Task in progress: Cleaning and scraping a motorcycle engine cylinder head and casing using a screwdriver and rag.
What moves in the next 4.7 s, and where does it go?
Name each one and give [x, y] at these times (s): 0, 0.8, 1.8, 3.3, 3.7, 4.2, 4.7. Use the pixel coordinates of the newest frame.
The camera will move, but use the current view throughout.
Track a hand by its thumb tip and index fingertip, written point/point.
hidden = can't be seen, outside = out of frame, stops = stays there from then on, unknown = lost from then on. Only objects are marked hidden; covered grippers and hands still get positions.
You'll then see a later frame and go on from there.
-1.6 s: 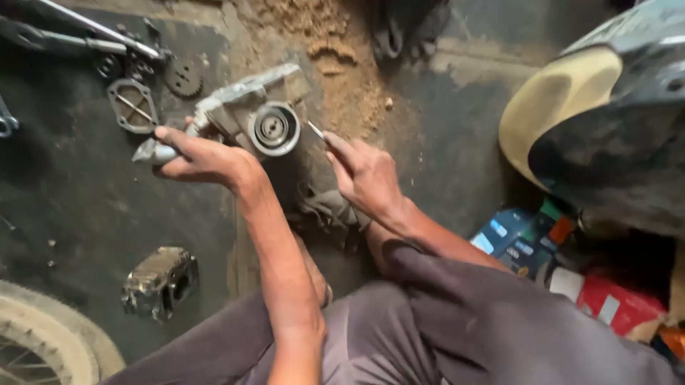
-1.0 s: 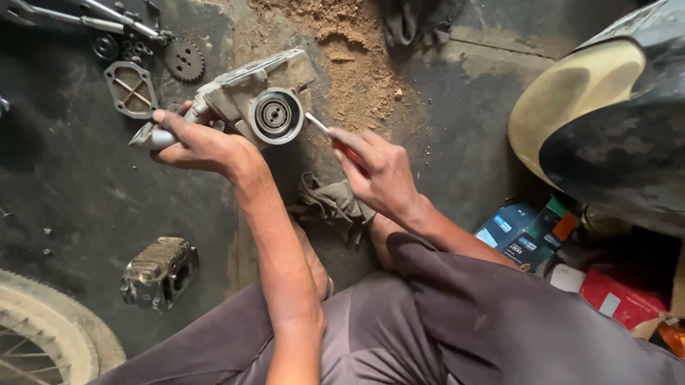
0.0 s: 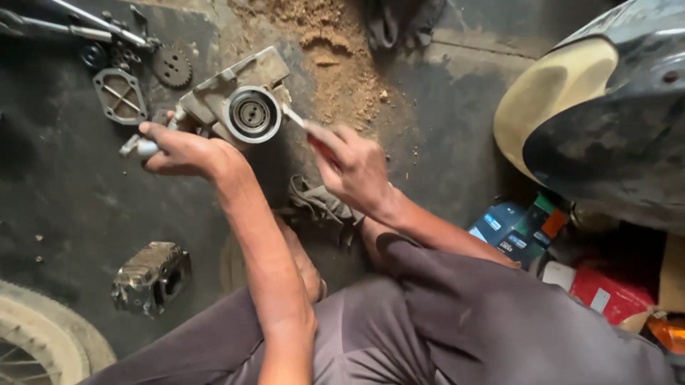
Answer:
metal engine cylinder head with pipe: [234, 98] [239, 102] [234, 97] [234, 93] [233, 89] [223, 87] [226, 93]
red-handled screwdriver: [310, 134] [309, 121] [301, 113] [309, 134] [308, 125] [294, 113] [303, 132]
left hand: [138, 124]/[159, 129] [143, 125]/[159, 131] [136, 123]/[154, 128] [136, 127]/[157, 131] [143, 129]/[167, 130] [142, 137]/[160, 150] [141, 139]/[158, 144]
right hand: [316, 148]/[307, 125] [311, 132]/[302, 108] [308, 126]/[300, 100] [318, 150]/[306, 124] [313, 139]/[306, 113] [302, 129]/[286, 97] [312, 143]/[294, 119]

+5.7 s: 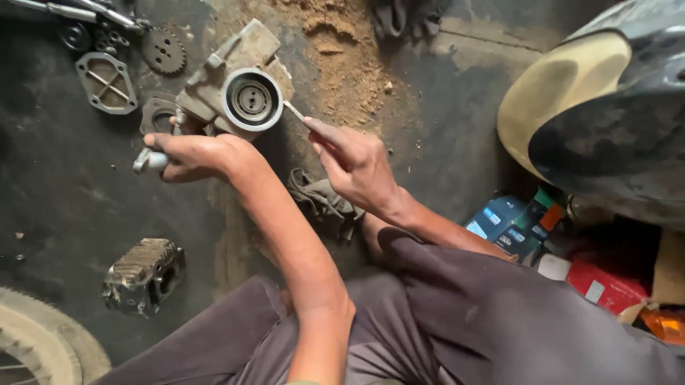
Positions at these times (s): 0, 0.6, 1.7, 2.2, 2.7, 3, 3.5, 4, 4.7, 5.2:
metal engine cylinder head with pipe: [232, 82] [237, 89] [240, 90] [243, 88] [244, 88] [242, 87] [241, 92] [241, 92] [242, 97] [245, 98]
red-handled screwdriver: [311, 128] [310, 115] [322, 141] [322, 153] [335, 94] [322, 133] [319, 136] [322, 135] [309, 116] [324, 145]
right hand: [318, 146]/[308, 118] [316, 130]/[304, 102] [325, 151]/[316, 126] [326, 167]/[314, 143] [339, 110]/[333, 81] [333, 149]/[317, 123] [327, 154]/[316, 126] [329, 152]/[319, 123] [323, 139]/[307, 101] [330, 161]/[318, 133]

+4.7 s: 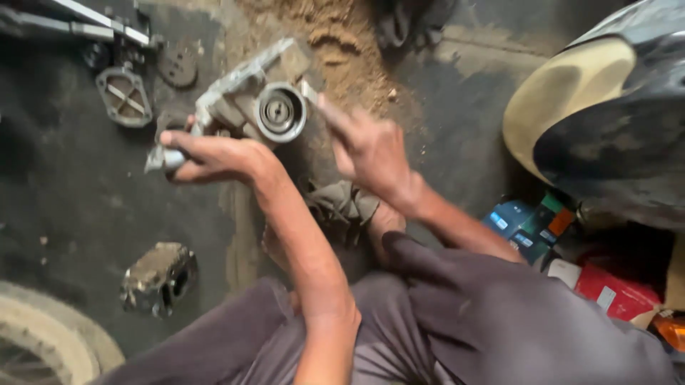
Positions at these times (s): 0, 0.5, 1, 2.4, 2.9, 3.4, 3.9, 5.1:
red-handled screwdriver: [322, 110] [337, 139] [326, 109] [340, 118] [330, 119] [326, 120] [333, 104] [328, 102]
left hand: [161, 134]/[172, 134] [161, 130]/[168, 131] [159, 121]/[175, 129] [157, 115]/[171, 119] [159, 114]/[172, 123] [162, 114]/[174, 121] [163, 117]/[173, 121] [163, 113]/[176, 117]
right hand: [336, 133]/[320, 96] [343, 155]/[331, 127] [336, 127]/[323, 95] [342, 130]/[337, 106] [337, 144]/[324, 109] [338, 141]/[322, 104] [338, 120]/[328, 89] [336, 119]/[325, 86]

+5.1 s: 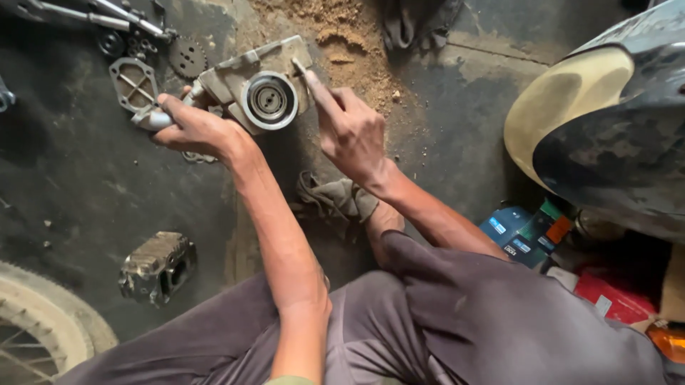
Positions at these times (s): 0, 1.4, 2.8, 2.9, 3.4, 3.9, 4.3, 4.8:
red-handled screwdriver: [315, 88] [312, 79] [312, 100] [321, 82] [318, 84] [300, 92] [306, 90] [318, 112]
left hand: [158, 97]/[172, 103] [153, 95]/[165, 103] [150, 92]/[163, 100] [150, 100]/[164, 106] [150, 98]/[164, 106] [152, 96]/[166, 105] [152, 97]/[165, 102] [148, 85]/[162, 90]
right hand: [323, 106]/[311, 71] [329, 110]/[306, 59] [319, 115]/[305, 84] [328, 107]/[317, 69] [324, 108]/[315, 71] [312, 111]/[297, 75] [314, 110]/[298, 71] [318, 122]/[305, 91]

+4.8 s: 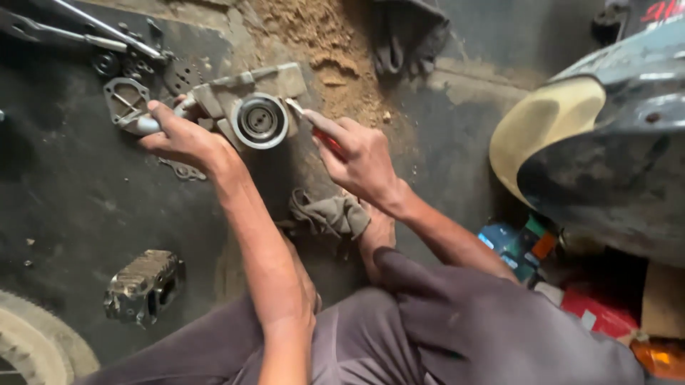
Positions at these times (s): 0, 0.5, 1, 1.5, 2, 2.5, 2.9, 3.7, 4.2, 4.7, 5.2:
metal engine cylinder head with pipe: [244, 106] [249, 111] [246, 106] [246, 109] [242, 106] [245, 105] [243, 101] [237, 95] [235, 97] [227, 92] [239, 90]
red-handled screwdriver: [318, 129] [306, 112] [312, 143] [300, 125] [287, 119] [299, 129] [294, 122] [234, 117] [251, 107] [243, 112] [245, 109]
left hand: [148, 101]/[160, 106] [148, 95]/[158, 101] [145, 82]/[148, 86] [148, 75]/[152, 81] [143, 71]/[139, 72] [140, 61]/[108, 62] [141, 63]/[105, 68] [140, 54]/[109, 58] [137, 54]/[110, 52] [158, 47]/[161, 52] [202, 104]/[205, 106]
right hand: [317, 139]/[306, 109] [315, 130]/[304, 95] [305, 161]/[304, 126] [302, 140]/[288, 109] [294, 134]/[277, 109] [308, 144]/[283, 122] [305, 139]/[281, 116] [256, 131]/[215, 109] [276, 118]/[230, 108] [263, 123]/[219, 105] [260, 124]/[227, 103]

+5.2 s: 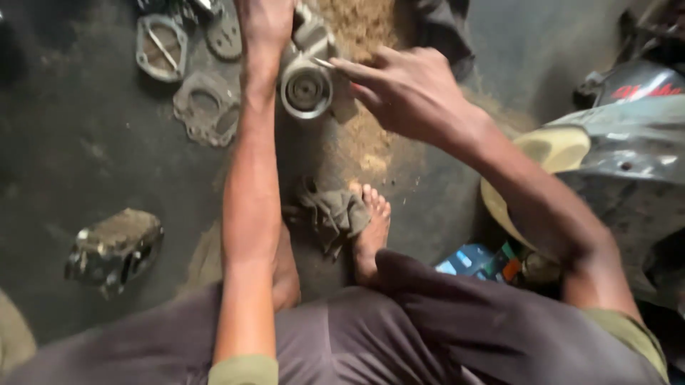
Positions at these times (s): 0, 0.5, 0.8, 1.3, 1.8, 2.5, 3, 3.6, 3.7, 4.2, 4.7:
metal engine cylinder head with pipe: [309, 60] [320, 52] [312, 41] [318, 37] [321, 39] [310, 36] [320, 29] [320, 34] [313, 48] [317, 49] [321, 50]
red-handled screwdriver: [349, 72] [378, 69] [382, 53] [366, 45] [352, 41] [361, 82] [370, 74] [347, 50] [345, 57] [313, 94] [333, 95]
left hand: [267, 61]/[267, 65] [275, 119]/[277, 122] [273, 121]/[276, 124] [272, 125]/[276, 128] [272, 125]/[278, 129] [267, 129]/[278, 133] outside outside outside unknown
right hand: [356, 91]/[335, 60] [383, 85]/[367, 48] [389, 67]/[377, 34] [371, 58]/[356, 28] [361, 56]/[345, 21] [361, 96]/[357, 60] [370, 95]/[371, 57] [350, 71]/[348, 37] [353, 68]/[344, 35] [321, 101]/[312, 82] [337, 111]/[327, 85]

